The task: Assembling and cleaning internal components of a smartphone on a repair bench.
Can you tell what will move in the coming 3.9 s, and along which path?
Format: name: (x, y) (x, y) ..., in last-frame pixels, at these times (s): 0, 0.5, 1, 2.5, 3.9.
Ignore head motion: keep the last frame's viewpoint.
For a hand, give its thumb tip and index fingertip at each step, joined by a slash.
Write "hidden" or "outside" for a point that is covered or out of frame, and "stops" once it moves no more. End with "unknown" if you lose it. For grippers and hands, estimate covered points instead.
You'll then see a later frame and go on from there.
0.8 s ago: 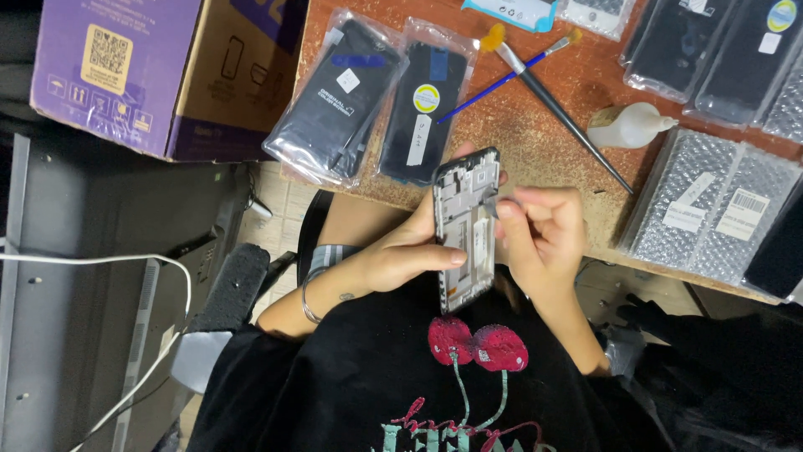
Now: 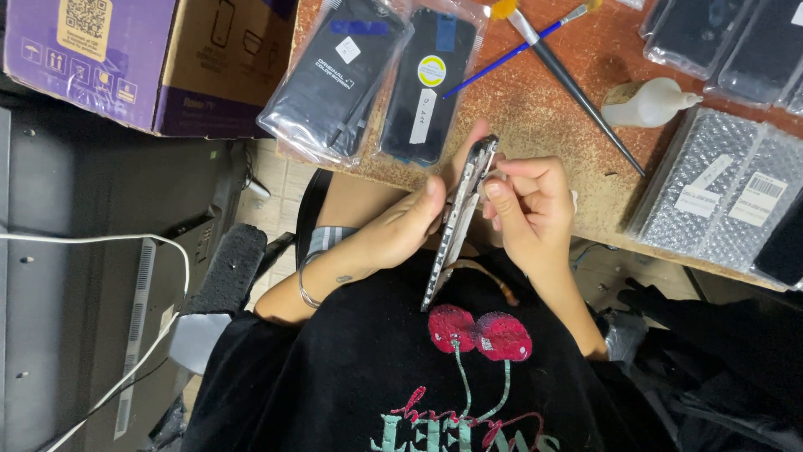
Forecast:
partly disassembled smartphone: (459, 222) (474, 231) (489, 222) (490, 220) (472, 222)
small gray pry pick: (492, 180) (509, 190) (526, 220) (526, 204) (523, 192)
left hand: (441, 179)/(485, 124) (478, 280)/(493, 142) (491, 286)/(497, 146) (494, 277)/(496, 146) (481, 267)/(482, 138)
right hand: (495, 182)/(502, 165) (499, 195)/(511, 180) (540, 222)/(562, 210) (535, 204)/(552, 196) (532, 190)/(533, 209)

